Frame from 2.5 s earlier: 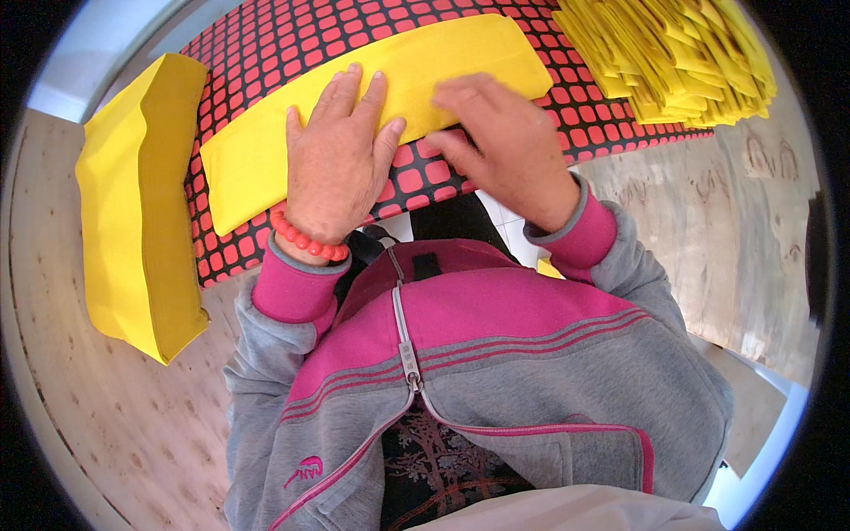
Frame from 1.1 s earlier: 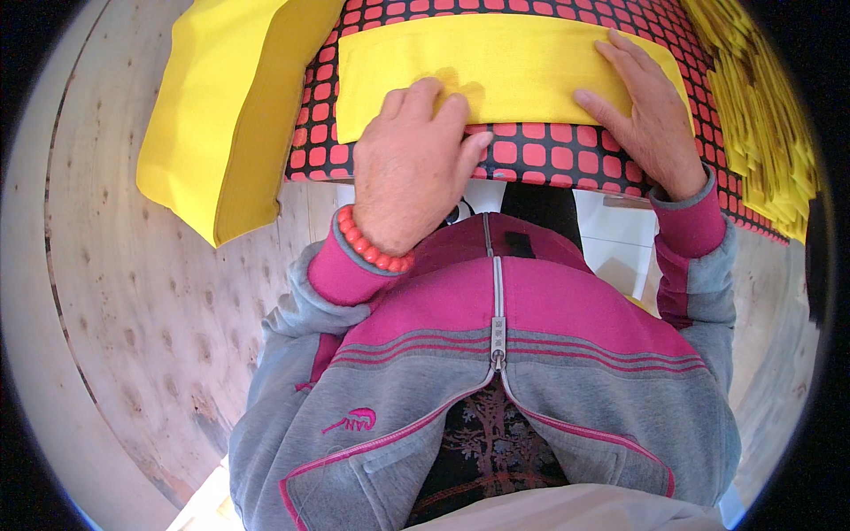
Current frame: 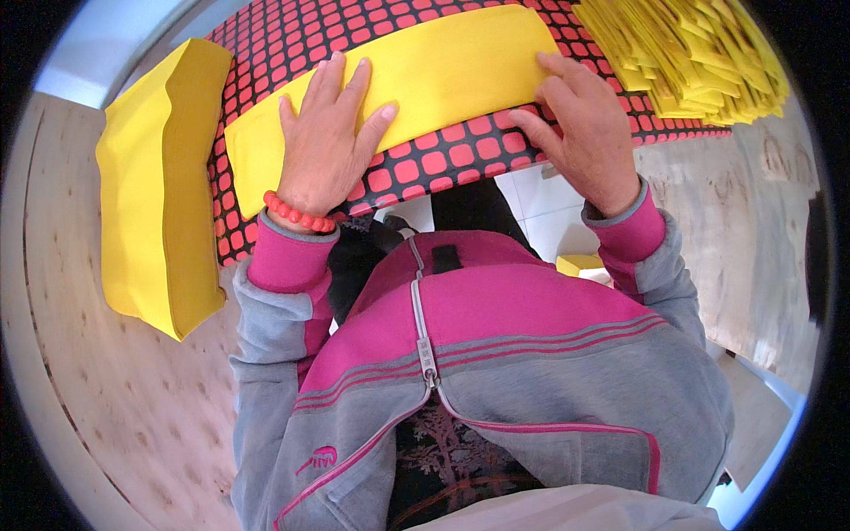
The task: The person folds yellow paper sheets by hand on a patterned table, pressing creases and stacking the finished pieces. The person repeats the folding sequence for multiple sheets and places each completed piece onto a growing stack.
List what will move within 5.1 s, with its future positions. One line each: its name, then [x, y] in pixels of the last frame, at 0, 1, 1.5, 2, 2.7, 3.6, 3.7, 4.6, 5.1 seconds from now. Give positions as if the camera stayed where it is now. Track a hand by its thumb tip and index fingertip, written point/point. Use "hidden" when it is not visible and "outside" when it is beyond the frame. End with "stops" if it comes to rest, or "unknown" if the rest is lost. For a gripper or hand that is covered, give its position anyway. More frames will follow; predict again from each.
folded yellow paper sheet: [398, 82] [398, 88] [394, 85] [381, 93] [394, 85] [407, 149] [409, 154] [351, 40] [355, 28]
left hand: [389, 112]/[359, 64] [366, 116]/[330, 69] [326, 118]/[305, 88] [329, 127]/[282, 92] [296, 144]/[258, 115] [432, 186]/[453, 161] [425, 194]/[444, 166] outside [337, 66]/[347, 42]
right hand: [517, 114]/[542, 83] [423, 62]/[417, 31] [496, 27]/outside [500, 33]/[487, 4] [514, 52]/[507, 30] [539, 142]/[551, 161] [529, 145]/[534, 172] unknown

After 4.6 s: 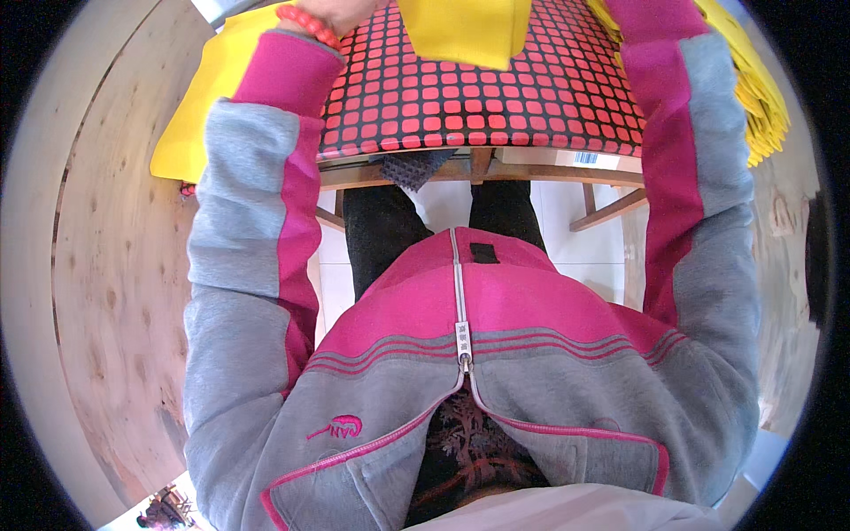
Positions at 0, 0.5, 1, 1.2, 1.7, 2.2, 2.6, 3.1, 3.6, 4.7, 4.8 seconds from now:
folded yellow paper sheet: [465, 20] [460, 25] [455, 55] [454, 59] [458, 62] [461, 68] [460, 68] [460, 64] [456, 53] [517, 92] [522, 98]
left hand: outside [444, 41]/[451, 32] [406, 91]/[401, 106] [376, 92]/[359, 92] [466, 112]/[452, 68] [462, 152]/[457, 85] [456, 169]/[461, 89] [456, 152]/[463, 99] [432, 127]/[450, 98] [471, 158]/[467, 153] [474, 146]/[485, 165]

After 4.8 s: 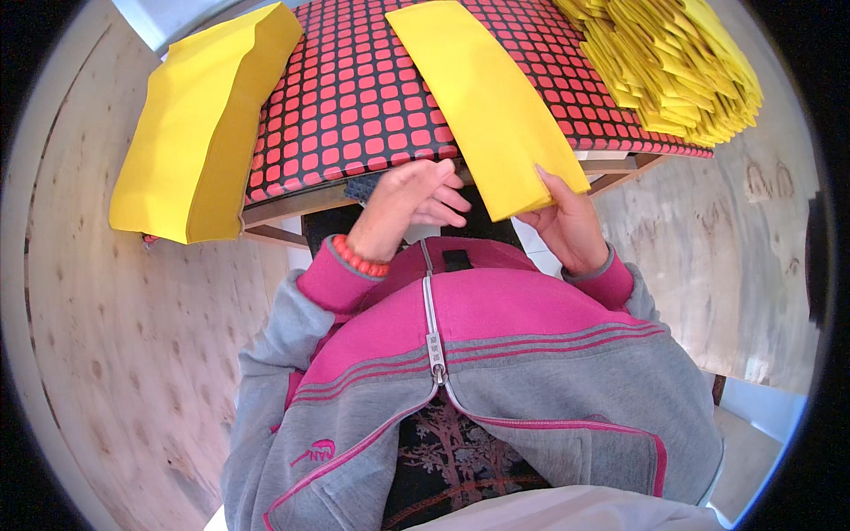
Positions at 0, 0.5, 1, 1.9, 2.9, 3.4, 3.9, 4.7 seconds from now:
folded yellow paper sheet: [489, 104] [497, 117] [534, 108] hidden [715, 28] hidden hidden hidden
left hand: [445, 164]/[458, 181] [517, 186]/[516, 191] [520, 177]/[515, 201] [413, 235]/[411, 241] [400, 243]/[403, 240] [409, 232]/[412, 241] [388, 246]/[393, 252] [401, 236]/[406, 241]
right hand: [544, 165]/[517, 153] [551, 197]/[538, 171] [598, 187]/[594, 160] unknown

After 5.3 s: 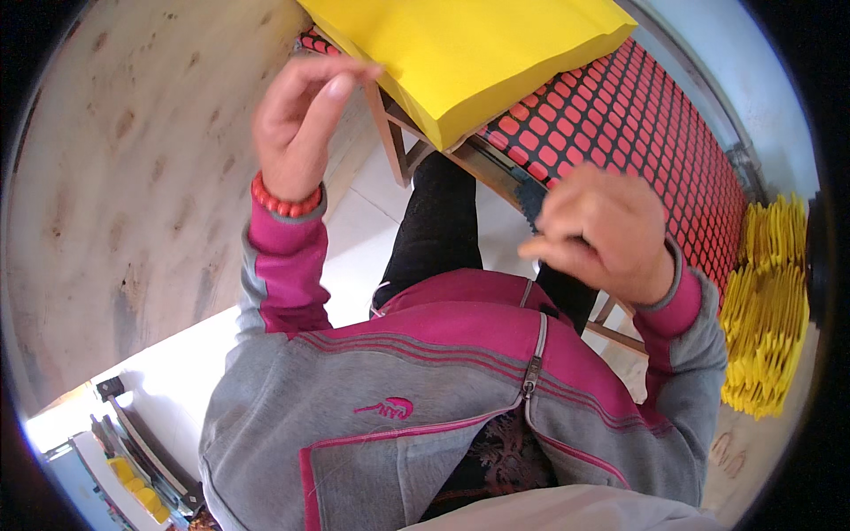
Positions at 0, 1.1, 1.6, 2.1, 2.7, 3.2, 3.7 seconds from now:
flat yellow paper sheet: [465, 33] [471, 21] [475, 14] [470, 17] [469, 15] [467, 14] [413, 90]
left hand: [339, 86]/[359, 75] [379, 90]/[409, 77] [405, 79]/[418, 74] [401, 62]/[416, 62] [405, 84]/[412, 78] [420, 85]/[414, 73] [397, 66]/[393, 61]
right hand: [526, 250]/[552, 229] [464, 87]/[463, 77] [460, 89]/[469, 77] [462, 94]/[470, 74] [458, 83]/[459, 68] [456, 78]/[461, 68] [509, 269]/[519, 257]

